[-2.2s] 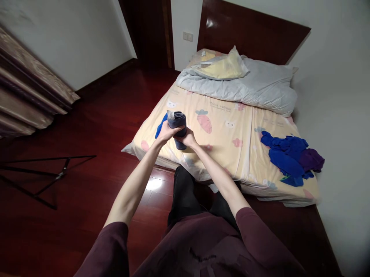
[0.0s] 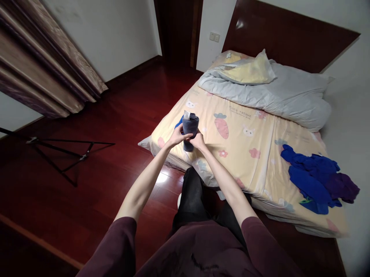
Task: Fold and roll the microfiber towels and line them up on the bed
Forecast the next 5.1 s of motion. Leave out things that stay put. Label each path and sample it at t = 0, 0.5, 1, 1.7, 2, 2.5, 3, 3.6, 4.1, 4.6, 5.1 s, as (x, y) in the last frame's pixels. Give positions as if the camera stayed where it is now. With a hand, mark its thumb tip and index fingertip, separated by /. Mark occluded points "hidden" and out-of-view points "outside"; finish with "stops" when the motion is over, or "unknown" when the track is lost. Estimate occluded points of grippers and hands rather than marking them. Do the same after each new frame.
royal blue microfiber towel: (309, 186) (309, 186) (309, 186) (309, 186) (309, 186) (309, 186) (299, 185) (287, 184) (295, 184) (347, 177) (324, 181)
blue towel with green trim: (315, 205) (315, 205) (315, 205) (315, 205) (315, 205) (315, 205) (315, 205) (319, 214) outside stops
left hand: (193, 135)/(190, 126) (190, 138)/(177, 119) (198, 142)/(198, 135) (209, 206)/(210, 205) (209, 206)/(209, 205) (209, 206)/(209, 205) (210, 208)/(211, 205) (211, 207)/(211, 207) (210, 206)/(210, 206) (211, 206)/(211, 206) (257, 203)/(252, 196)
right hand: (186, 138)/(191, 128) (185, 142)/(199, 126) (181, 154)/(185, 143) (218, 205)/(215, 204) (254, 199)/(252, 194) (302, 194)/(304, 189) unknown

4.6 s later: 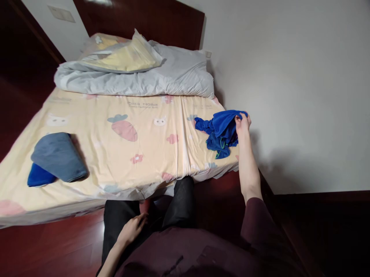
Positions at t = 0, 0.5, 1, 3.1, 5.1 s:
royal blue microfiber towel: (225, 123) (194, 140) (169, 177) (117, 198) outside
left hand: (145, 218)/(149, 216) (158, 193)/(159, 187) (164, 172)/(162, 168) (41, 211)/(52, 204) unknown
right hand: (241, 111)/(243, 109) (199, 131)/(200, 122) (161, 166)/(161, 160) (165, 176)/(175, 174) (174, 231)/(171, 230)

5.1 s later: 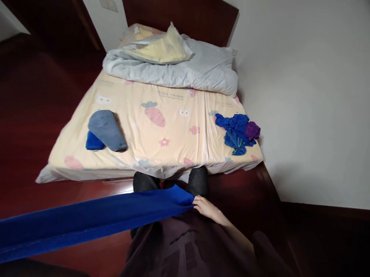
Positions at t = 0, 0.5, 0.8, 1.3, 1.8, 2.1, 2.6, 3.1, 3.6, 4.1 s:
royal blue microfiber towel: (92, 218) (73, 235) (89, 200) (152, 166) (180, 166) (187, 129) (180, 121) (180, 138) (181, 142) (181, 142)
right hand: (194, 208)/(190, 207) (197, 182)/(196, 184) (219, 163)/(218, 163) (241, 153)/(241, 151) (244, 141)/(244, 142) (243, 115)/(243, 116) (233, 130)/(232, 129) (221, 153)/(219, 153) (223, 158)/(221, 158) (221, 158)/(220, 158)

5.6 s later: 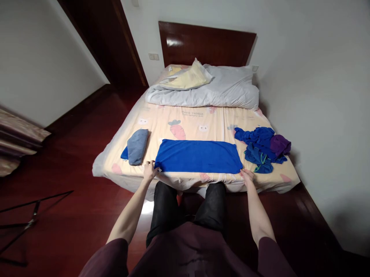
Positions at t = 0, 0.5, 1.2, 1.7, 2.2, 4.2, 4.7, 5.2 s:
royal blue microfiber towel: (199, 156) (199, 156) (196, 158) (196, 157) (199, 159) (192, 159) stops
left hand: (158, 167)/(154, 163) (159, 165)/(156, 166) (154, 167)/(156, 164) (156, 156)/(159, 156) (161, 141)/(162, 140) (170, 146)/(165, 140) stops
right hand: (238, 168)/(243, 170) (240, 168)/(242, 170) (234, 164)/(235, 160) (215, 161)/(219, 156) (215, 161)/(218, 155) (230, 142)/(232, 143) (225, 140)/(227, 138) (225, 146)/(227, 141)

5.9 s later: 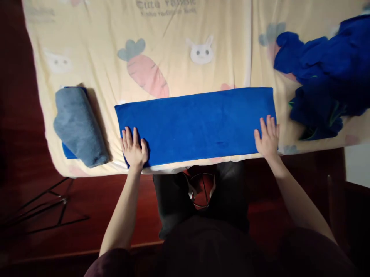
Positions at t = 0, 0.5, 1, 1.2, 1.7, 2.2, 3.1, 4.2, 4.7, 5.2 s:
royal blue microfiber towel: (198, 126) (197, 128) (197, 127) (197, 127) (197, 127) (197, 127) (196, 128) (203, 137) (222, 177) hidden
left hand: (144, 135)/(134, 124) (145, 149)/(135, 138) (162, 202)/(151, 190) (155, 204)/(136, 198) (154, 201)/(134, 195) (153, 198)/(137, 189) (198, 96)/(200, 91) (198, 78)/(199, 70) unknown
right hand: (253, 131)/(259, 117) (258, 134)/(265, 121) (246, 202)/(242, 188) (242, 201)/(240, 190) (204, 179)/(206, 176) (202, 161)/(203, 162) (204, 159)/(202, 156) (219, 176)/(214, 176) (337, 231)/(299, 189) unknown

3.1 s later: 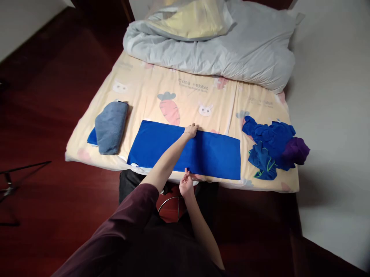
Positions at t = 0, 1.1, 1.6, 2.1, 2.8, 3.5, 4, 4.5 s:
royal blue microfiber towel: (188, 150) (192, 155) (198, 169) (223, 178) (206, 206) (196, 136) (188, 151) (188, 157)
left hand: (196, 131)/(198, 129) (199, 124)/(200, 121) (192, 118)/(190, 117) (162, 134)/(157, 94) (94, 190)/(106, 142) (146, 87)/(142, 81) (158, 166)/(159, 162) (163, 173)/(160, 169)
right hand: (188, 174)/(187, 171) (196, 183)/(192, 184) (238, 198)/(233, 187) (329, 201)/(325, 179) (325, 242)/(324, 206) (254, 122)/(258, 115) (212, 175)/(213, 174) (207, 183)/(212, 181)

